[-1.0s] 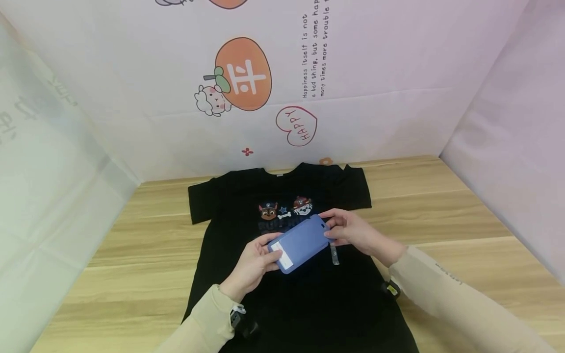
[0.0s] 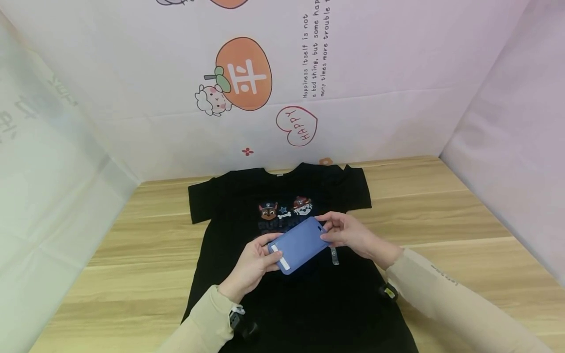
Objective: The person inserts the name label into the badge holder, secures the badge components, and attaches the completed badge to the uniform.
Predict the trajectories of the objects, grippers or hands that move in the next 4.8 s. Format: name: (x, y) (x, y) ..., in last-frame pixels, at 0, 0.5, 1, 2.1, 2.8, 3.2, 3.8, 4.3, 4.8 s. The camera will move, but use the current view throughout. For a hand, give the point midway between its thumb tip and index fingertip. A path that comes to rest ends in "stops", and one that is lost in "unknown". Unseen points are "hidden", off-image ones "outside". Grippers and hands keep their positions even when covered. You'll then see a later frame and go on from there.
badge strap with safety pin: (334, 253) (334, 253) (334, 253) (334, 253) (334, 253) (334, 247) (334, 248) (334, 246) (332, 235)
right hand: (324, 227) (322, 229) (321, 230) (335, 224) (333, 236) (332, 240) (333, 242) (332, 239) (334, 227)

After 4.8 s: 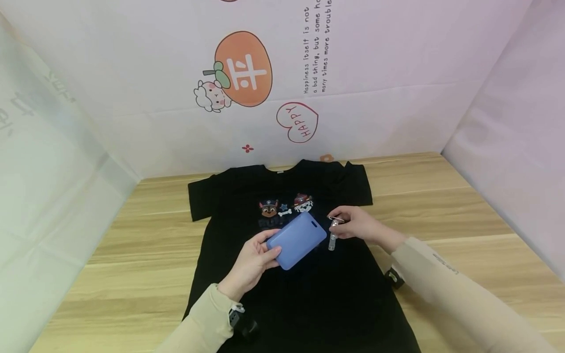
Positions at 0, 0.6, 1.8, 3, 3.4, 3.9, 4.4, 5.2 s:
blue badge holder: (297, 240) (297, 240) (298, 241) (314, 239) (310, 250) (304, 254) (304, 255) (302, 259)
badge strap with safety pin: (334, 232) (333, 221) (325, 219) (315, 225) (314, 226) (310, 226) stops
left hand: (288, 240) (289, 239) (289, 239) (290, 242) (294, 234) (306, 232) (312, 234) (314, 236)
right hand: (335, 224) (339, 211) (333, 209) (322, 211) (319, 213) (314, 216) stops

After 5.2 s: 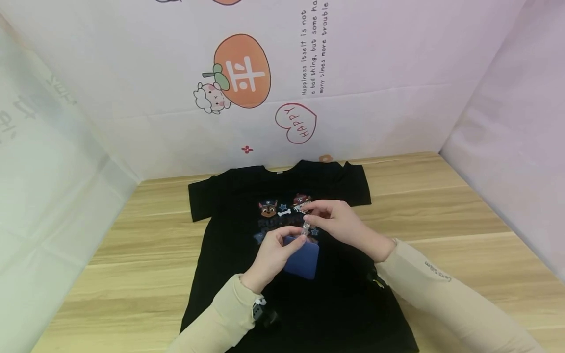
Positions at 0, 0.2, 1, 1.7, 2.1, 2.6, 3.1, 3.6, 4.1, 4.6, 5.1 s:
blue badge holder: (301, 258) (301, 259) (301, 264) (298, 269) (294, 271) (295, 276) (298, 275) (299, 273) (299, 271) (302, 271) (304, 270)
left hand: (312, 235) (313, 235) (318, 237) (319, 241) (315, 245) (317, 247) (319, 245) (318, 242) (319, 240) (319, 239) (315, 231)
right hand: (309, 214) (310, 215) (315, 217) (316, 220) (314, 222) (315, 226) (317, 223) (322, 223) stops

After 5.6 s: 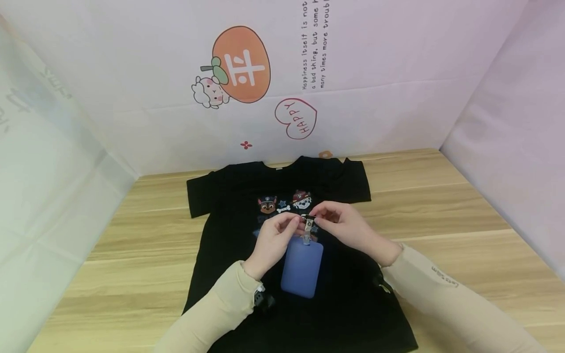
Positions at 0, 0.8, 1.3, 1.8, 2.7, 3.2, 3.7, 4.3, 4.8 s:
left hand: (308, 221) (312, 224) (317, 232) (319, 237) (326, 240) (321, 233) (321, 232) (318, 227) (312, 211)

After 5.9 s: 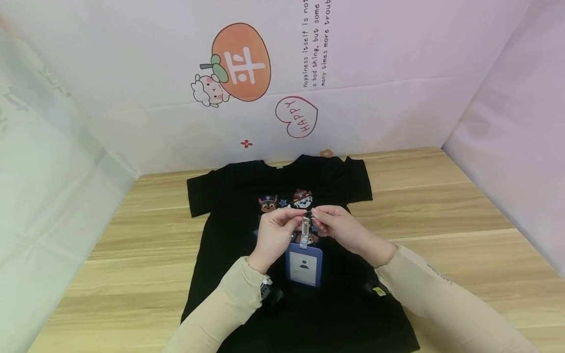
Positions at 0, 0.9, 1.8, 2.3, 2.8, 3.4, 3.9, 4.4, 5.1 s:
blue badge holder: (304, 265) (303, 263) (306, 265) (312, 255) stops
badge strap with safety pin: (305, 227) (306, 221) (310, 224) (316, 216) (321, 213) (320, 217) stops
left hand: (310, 215) (308, 210) (310, 214) (316, 205) (322, 204) (322, 208) stops
right hand: (320, 218) (335, 205) (336, 197) (336, 203) (339, 205) (338, 205) (338, 203) (341, 198) (339, 205)

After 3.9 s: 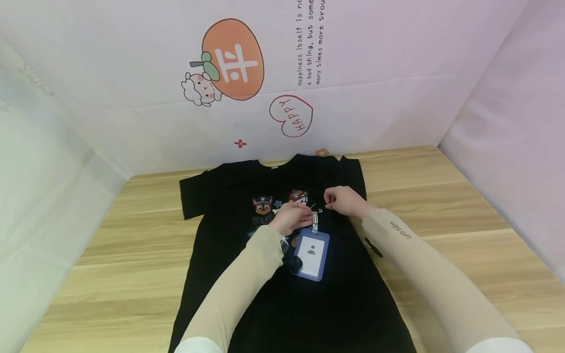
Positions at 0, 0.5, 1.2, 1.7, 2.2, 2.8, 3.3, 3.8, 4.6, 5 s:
left hand: (317, 210) (317, 210) (319, 211) (320, 207) (321, 206) (323, 207) (323, 208) (321, 205) (320, 199) (321, 196)

